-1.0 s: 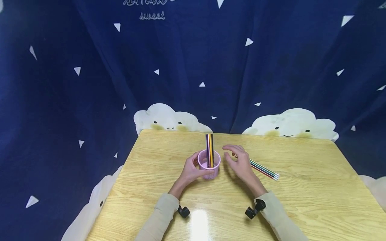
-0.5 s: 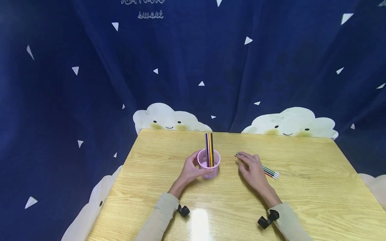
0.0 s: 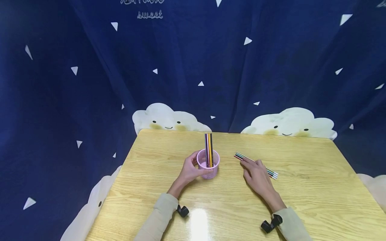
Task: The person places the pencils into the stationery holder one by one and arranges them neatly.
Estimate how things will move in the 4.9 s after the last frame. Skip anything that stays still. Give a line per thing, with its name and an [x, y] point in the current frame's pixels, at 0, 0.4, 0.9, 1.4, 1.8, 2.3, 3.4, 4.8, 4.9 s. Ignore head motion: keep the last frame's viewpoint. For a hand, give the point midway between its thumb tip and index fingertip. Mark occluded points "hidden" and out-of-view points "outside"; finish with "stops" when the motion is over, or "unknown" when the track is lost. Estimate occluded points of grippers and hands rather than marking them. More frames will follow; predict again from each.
red pencil: [255, 167] [255, 167] [253, 170] [252, 173] [251, 173] [248, 173] [241, 168] [225, 138] [222, 139]
right hand: [244, 165] [244, 166] [242, 168] [242, 168] [242, 169] [242, 168] [238, 159] [227, 131] [224, 131]

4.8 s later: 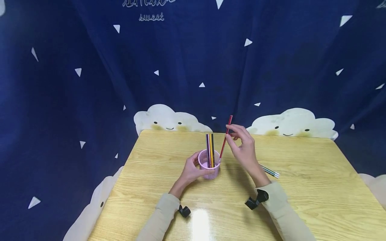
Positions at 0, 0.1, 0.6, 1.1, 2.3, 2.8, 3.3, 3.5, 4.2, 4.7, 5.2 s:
red pencil: [226, 139] [223, 139] [213, 147] [209, 152] [204, 153] stops
right hand: [228, 131] [225, 132] [213, 139] [209, 145] [217, 148] [236, 152] [243, 159] [245, 163] [244, 165] stops

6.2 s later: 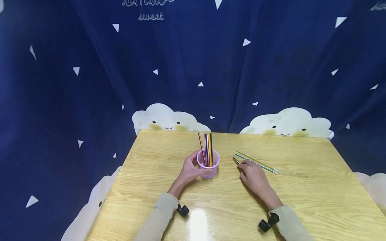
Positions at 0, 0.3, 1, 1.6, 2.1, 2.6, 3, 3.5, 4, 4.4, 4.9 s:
black pencil: [249, 173] [244, 171] [236, 158] [230, 140] [217, 142] [210, 151] [208, 151] stops
right hand: [241, 169] [239, 166] [235, 150] [231, 135] [220, 136] [210, 146] [209, 148] [208, 150] [216, 151] [232, 154] [245, 162]

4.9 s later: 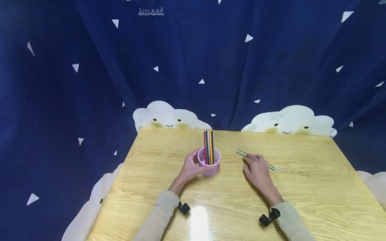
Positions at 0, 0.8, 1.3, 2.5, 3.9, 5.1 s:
teal pencil: [257, 161] [253, 167] [249, 169] [240, 157] [218, 141] [208, 150]
right hand: [246, 161] [243, 163] [242, 164] [239, 148] [220, 133] [214, 145]

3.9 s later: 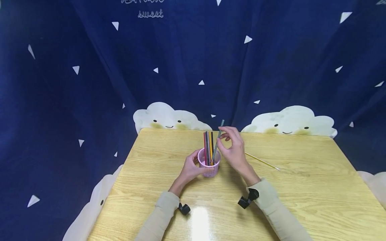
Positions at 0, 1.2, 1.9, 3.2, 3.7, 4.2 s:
teal pencil: [218, 142] [208, 151] stops
yellow pencil: [258, 159] [258, 159] [258, 159] [256, 163] [253, 165] [248, 167]
right hand: [220, 134] [214, 146] [234, 153] [247, 159] [247, 162] [244, 161]

